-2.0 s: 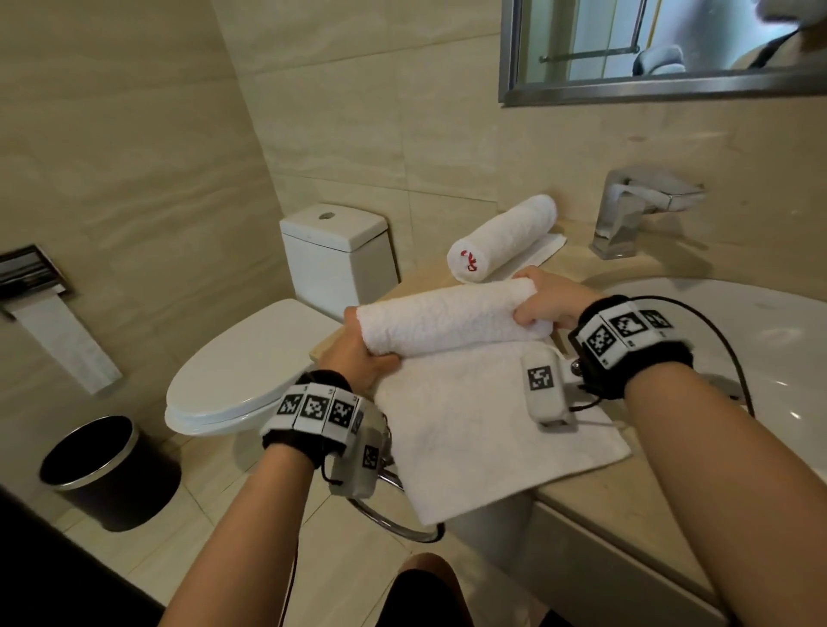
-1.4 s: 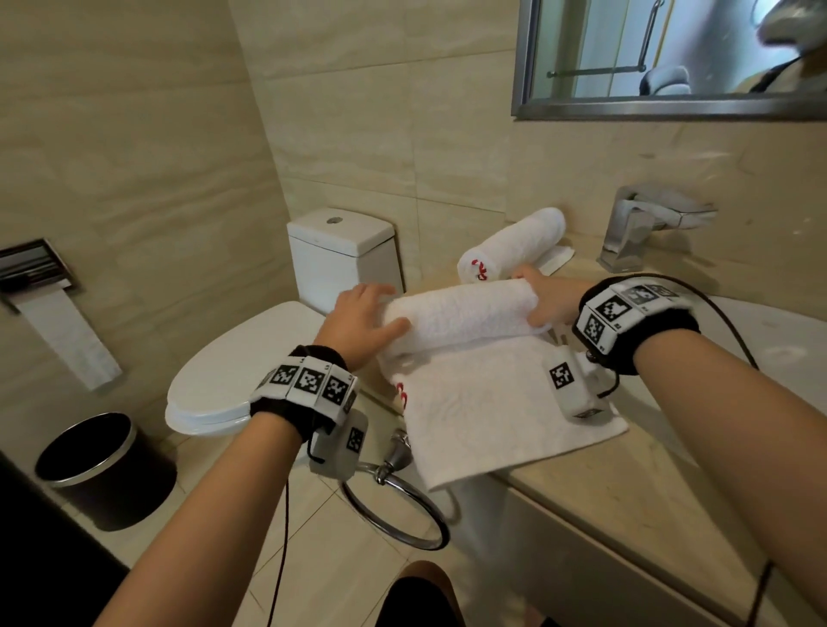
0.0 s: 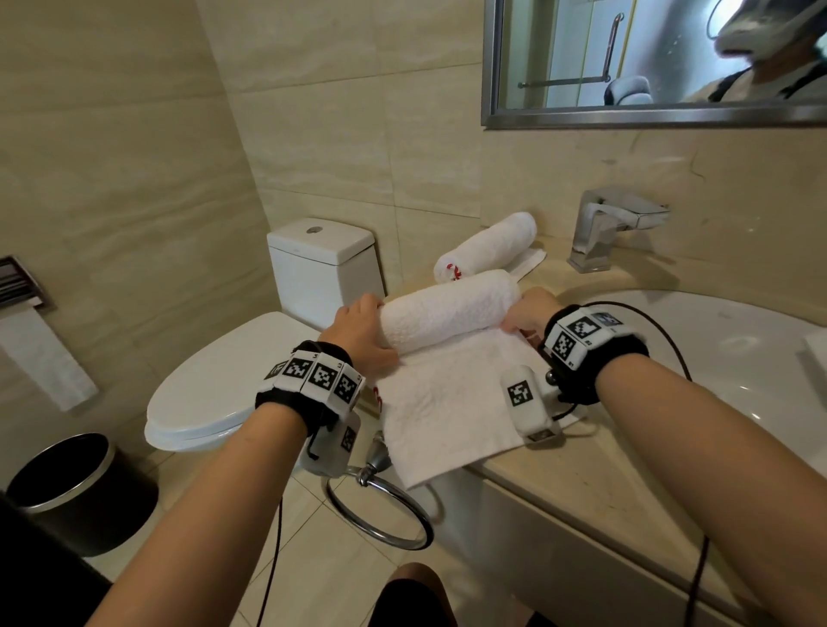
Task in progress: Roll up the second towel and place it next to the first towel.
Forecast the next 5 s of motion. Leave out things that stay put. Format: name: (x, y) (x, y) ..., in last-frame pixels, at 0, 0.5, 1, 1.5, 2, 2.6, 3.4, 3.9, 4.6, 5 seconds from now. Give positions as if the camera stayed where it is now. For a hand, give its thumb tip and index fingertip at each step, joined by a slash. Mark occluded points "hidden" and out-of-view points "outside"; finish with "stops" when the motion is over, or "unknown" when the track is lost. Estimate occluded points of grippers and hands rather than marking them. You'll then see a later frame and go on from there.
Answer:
white towel with red logo: (450, 331) (455, 331) (436, 349) (441, 355) (440, 367) (459, 379) (463, 347) (465, 359) (473, 361) (464, 373)
left hand: (393, 354)/(386, 310) (394, 352)/(383, 315) (392, 379)/(359, 324) (383, 367)/(366, 347) (413, 407)/(371, 340) (412, 403)/(385, 349) (412, 373)/(402, 326) (388, 358)/(403, 342) (423, 360)/(389, 321) (400, 406)/(390, 341)
right hand: (509, 327)/(516, 326) (514, 295)/(517, 261) (463, 329)/(439, 303) (492, 333)/(458, 321) (461, 359)/(422, 324) (475, 374)/(440, 347) (491, 357)/(463, 309) (531, 355)/(471, 307) (572, 353)/(561, 354) (543, 376)/(535, 302)

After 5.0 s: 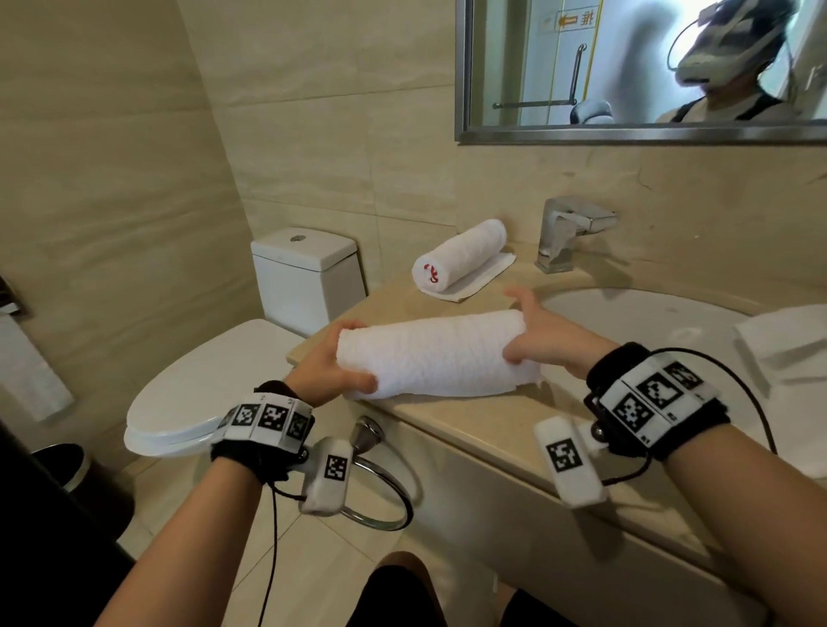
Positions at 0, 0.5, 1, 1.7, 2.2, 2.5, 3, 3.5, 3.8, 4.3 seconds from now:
white towel with red logo: (437, 356) (446, 362) (445, 357) (414, 381) (424, 369) (431, 353) (406, 332) (402, 336) (416, 333) (430, 328)
left hand: (379, 382)/(370, 330) (411, 405)/(431, 328) (418, 377)/(401, 340) (333, 355)/(328, 368) (376, 419)/(360, 330) (363, 386)/(359, 326) (351, 340)/(339, 324) (356, 344)/(310, 289) (404, 343)/(386, 297) (418, 318)/(406, 285)
right hand: (507, 356)/(500, 293) (493, 393)/(475, 342) (516, 382)/(494, 336) (445, 408)/(418, 351) (455, 392)/(424, 326) (458, 363)/(438, 326) (439, 330)/(427, 298) (450, 349)/(428, 302) (445, 360)/(425, 299) (457, 341)/(442, 294)

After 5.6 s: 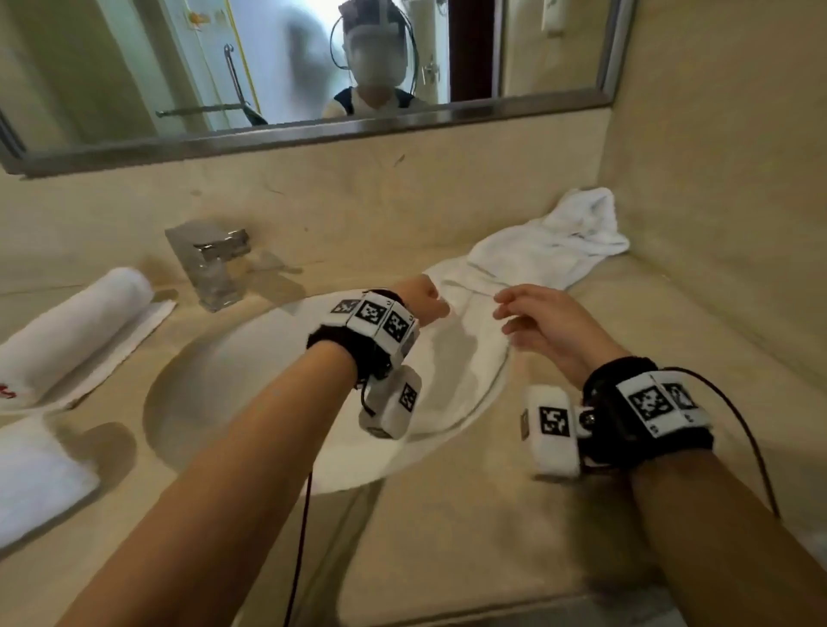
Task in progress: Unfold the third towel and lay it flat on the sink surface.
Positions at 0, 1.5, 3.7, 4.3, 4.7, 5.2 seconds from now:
white towel with red logo: (510, 269) (533, 271) (577, 319) (590, 365) (571, 367) (589, 355)
left hand: (448, 304)/(443, 311) (478, 252)/(474, 257) (552, 52)/outside (493, 376)/(502, 373) (452, 456)/(486, 383) (541, 406)/(521, 339)
right hand: (507, 307)/(494, 302) (620, 252)/(611, 230) (738, 310)/(729, 323) (583, 462)/(572, 456) (568, 511)/(535, 446) (629, 303)/(577, 309)

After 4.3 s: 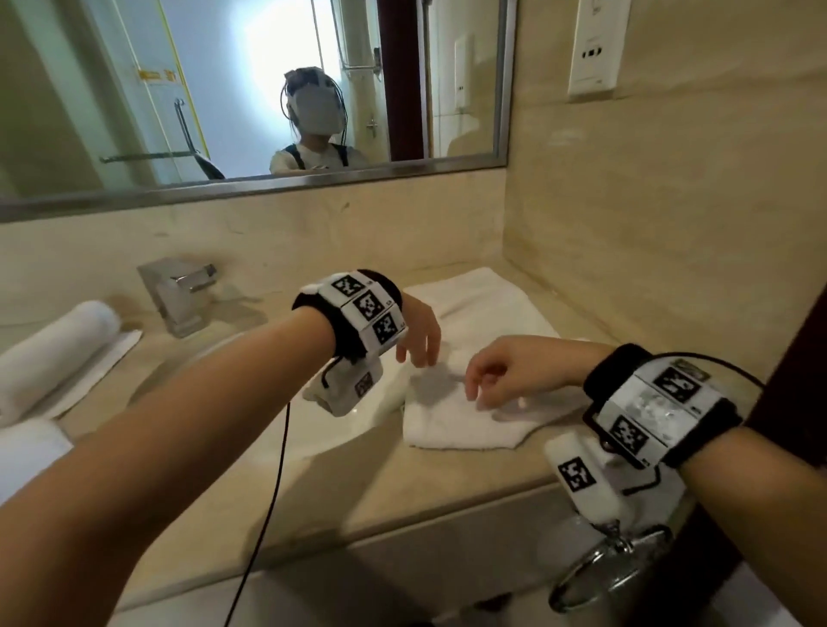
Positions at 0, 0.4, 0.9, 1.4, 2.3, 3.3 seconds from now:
white towel with red logo: (476, 343) (470, 350) (479, 339) (532, 316) (564, 285) (481, 463)
left hand: (419, 363)/(427, 363) (391, 424)/(416, 371) (451, 378)/(437, 335) (513, 363)/(494, 301) (476, 299)/(486, 287) (392, 358)/(400, 368)
right hand: (476, 408)/(468, 404) (473, 452)/(451, 410) (493, 299)/(463, 306) (566, 221)/(547, 203) (712, 54)/(713, 28) (523, 370)/(521, 380)

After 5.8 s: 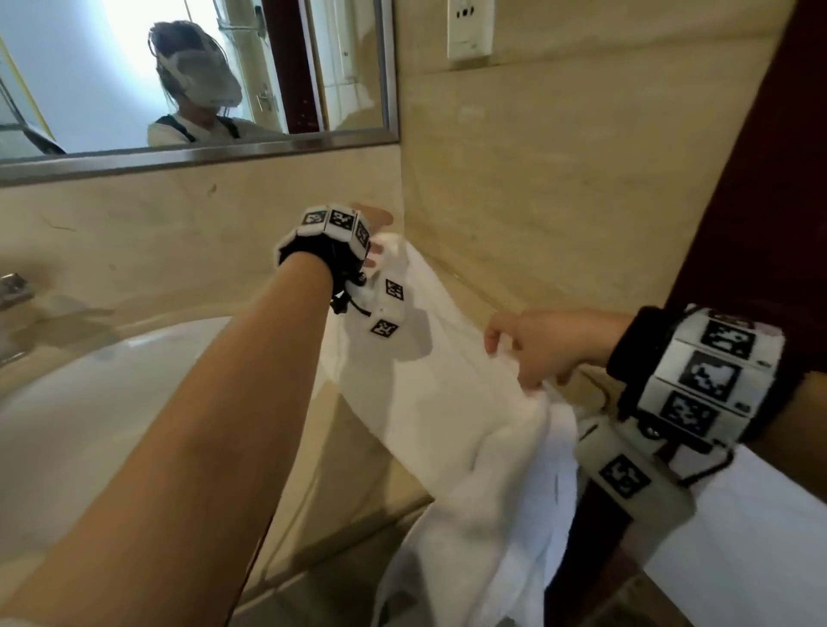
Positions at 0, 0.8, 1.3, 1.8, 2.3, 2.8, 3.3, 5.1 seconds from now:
white towel with red logo: (459, 407) (490, 457) (493, 454) (467, 434) (464, 412) (426, 387) (406, 379) (413, 378)
left hand: (392, 217)/(386, 230) (451, 406)/(461, 366) (438, 423)/(457, 369) (374, 368)/(388, 355) (372, 358)/(381, 351) (322, 300)/(320, 299) (292, 312)/(296, 317) (295, 295)/(303, 292)
right hand: (524, 381)/(495, 357) (594, 468)/(554, 435) (539, 408)/(546, 402) (474, 335)/(482, 340) (474, 319)/(471, 317) (399, 299)/(411, 293) (404, 287)/(421, 290) (411, 258)/(402, 252)

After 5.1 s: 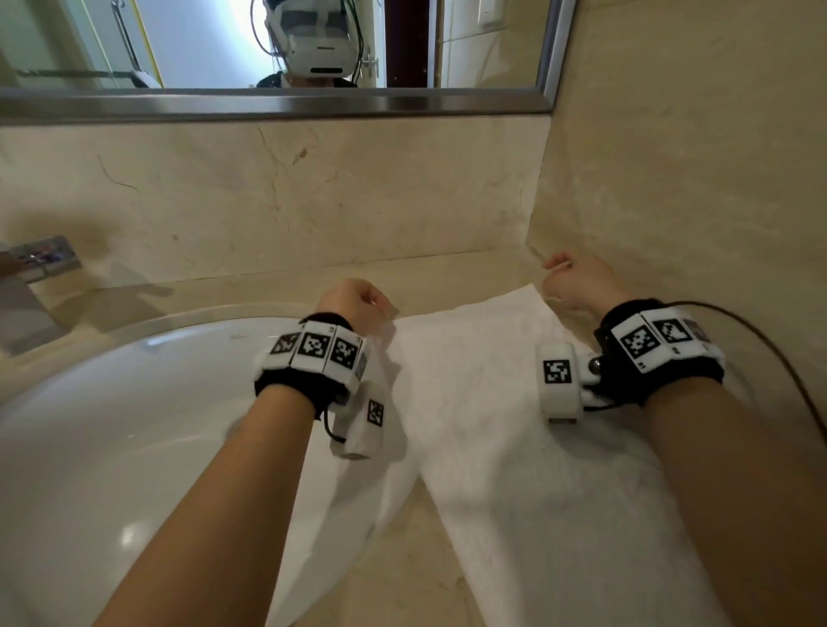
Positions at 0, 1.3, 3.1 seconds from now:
white towel with red logo: (523, 452) (620, 545) outside
left hand: (383, 311)/(393, 309) (468, 384)/(511, 356) outside/(767, 611)
right hand: (549, 282)/(535, 272) (675, 438)/(644, 412) outside

